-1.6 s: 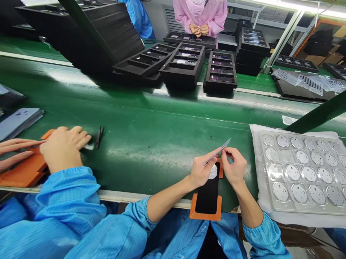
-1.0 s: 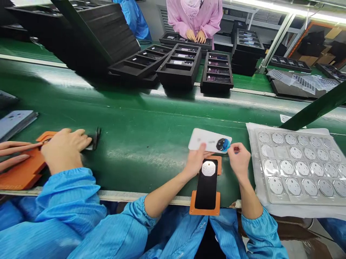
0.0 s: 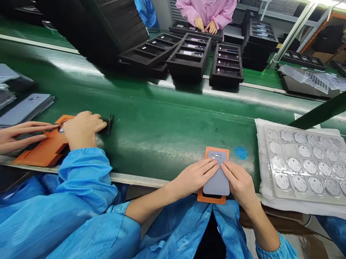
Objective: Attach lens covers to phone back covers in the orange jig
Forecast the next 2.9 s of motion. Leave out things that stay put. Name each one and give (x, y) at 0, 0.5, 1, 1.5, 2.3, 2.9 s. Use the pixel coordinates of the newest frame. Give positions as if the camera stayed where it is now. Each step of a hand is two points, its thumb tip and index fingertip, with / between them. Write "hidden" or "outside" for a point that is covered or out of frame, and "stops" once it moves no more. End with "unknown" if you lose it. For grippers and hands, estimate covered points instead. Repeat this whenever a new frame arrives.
white phone back cover: (217, 173) (215, 172) (213, 173) (215, 173) (239, 164) (239, 157)
left hand: (209, 175)/(220, 167) (207, 172)/(214, 166) (206, 176)/(213, 166) (206, 176)/(214, 167) (230, 170)/(231, 170) (221, 162)/(219, 166)
right hand: (230, 174)/(220, 166) (228, 175)/(218, 167) (224, 176)/(216, 161) (225, 183)/(217, 165) (243, 161)/(236, 161) (226, 162)/(229, 158)

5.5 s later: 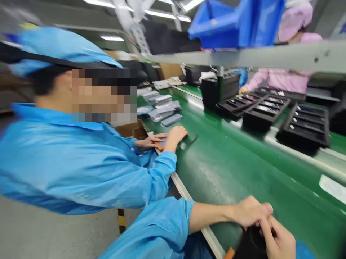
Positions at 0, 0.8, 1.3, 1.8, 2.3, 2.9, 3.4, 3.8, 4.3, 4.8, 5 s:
left hand: (270, 206)/(256, 225) (274, 227)/(257, 222) (273, 226)/(256, 221) (270, 208)/(260, 225) (273, 211)/(257, 226) (273, 204)/(257, 220) (275, 209)/(259, 226) (275, 209)/(261, 227) (275, 208)/(261, 228) (253, 175)/(260, 197) (249, 171)/(264, 189)
right hand: (256, 217)/(255, 232) (265, 215)/(268, 237) (266, 216)/(269, 238) (272, 219)/(270, 220) (270, 219)/(267, 212) (274, 220)/(283, 220) (271, 217)/(284, 227) (270, 216)/(284, 228) (272, 216)/(284, 229) (310, 227)/(300, 227) (317, 229)/(299, 217)

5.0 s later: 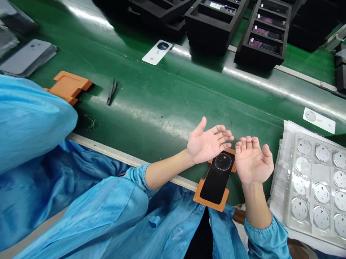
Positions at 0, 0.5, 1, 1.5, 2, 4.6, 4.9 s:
round silver lens cover: hidden hidden hidden hidden (334, 200) (220, 161) (222, 162)
left hand: (206, 115)/(223, 129) (202, 116)/(229, 124) (213, 122)/(225, 132) (225, 128)/(210, 142) (230, 147)/(228, 143) unknown
right hand: (266, 145)/(254, 142) (271, 144)/(257, 134) (265, 144)/(255, 144) (308, 197)/(297, 201) (320, 196)/(331, 191) (226, 166)/(223, 165) (247, 160)/(269, 148)

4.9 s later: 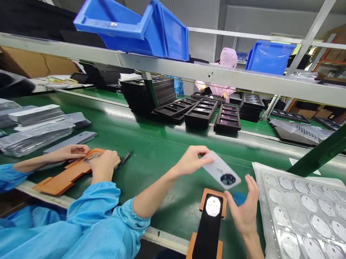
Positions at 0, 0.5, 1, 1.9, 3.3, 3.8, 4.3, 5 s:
white phone back cover: (221, 170) (222, 175) (218, 170) (215, 166) (212, 218) (211, 222) (212, 221) (235, 227)
round blue protective film: hidden hidden hidden (235, 176) (242, 198) stops
left hand: (214, 155)/(211, 156) (223, 179)/(221, 185) (217, 174)/(221, 175) (211, 167)/(215, 167) (204, 223)/(214, 215) (203, 224)/(210, 214) (200, 224)/(210, 214) (209, 220)/(210, 191)
right hand: (229, 190)/(240, 177) (218, 184)/(220, 188) (226, 177)/(225, 176) (241, 182)/(240, 184) (228, 228)/(217, 217) (225, 226)/(217, 213) (225, 236)/(217, 218) (234, 224)/(229, 214)

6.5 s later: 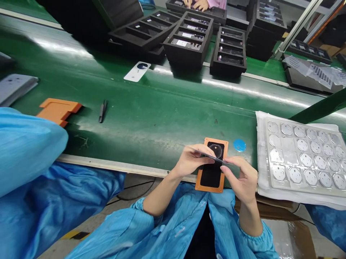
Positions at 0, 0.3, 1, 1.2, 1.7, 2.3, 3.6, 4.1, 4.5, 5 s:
white phone back cover: (208, 155) (198, 157) (250, 86) (252, 96) stops
round silver lens cover: hidden hidden hidden hidden (287, 130) (258, 143) (214, 151) stops
left hand: (215, 163)/(212, 159) (214, 165)/(212, 162) (201, 127)/(199, 121) (208, 126)/(206, 124) (221, 148)/(221, 143) (219, 143)/(220, 142) (216, 145)/(219, 141) (215, 147)/(219, 140) (216, 148)/(218, 141) (214, 150)/(219, 141)
right hand: (223, 166)/(223, 161) (225, 167)/(223, 167) (232, 110)/(236, 111) (216, 121)/(218, 119) (285, 136)/(286, 133) (256, 144)/(257, 135) (218, 142)/(216, 142) (219, 146)/(217, 141) stops

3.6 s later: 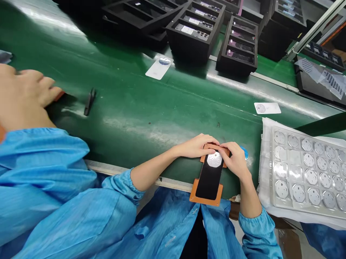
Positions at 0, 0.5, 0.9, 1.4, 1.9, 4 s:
white phone back cover: (159, 68) (159, 68) (159, 68) (159, 68) (159, 68) (193, 74)
left hand: (217, 153)/(221, 148) (216, 154)/(221, 147) (217, 156)/(220, 147) (214, 158)/(221, 148) (213, 159)/(220, 147) (198, 87)/(187, 73)
right hand: (221, 150)/(218, 149) (221, 154)/(219, 147) (220, 155)/(218, 147) (220, 157)/(219, 147) (220, 159)/(219, 147) (221, 160)/(214, 156)

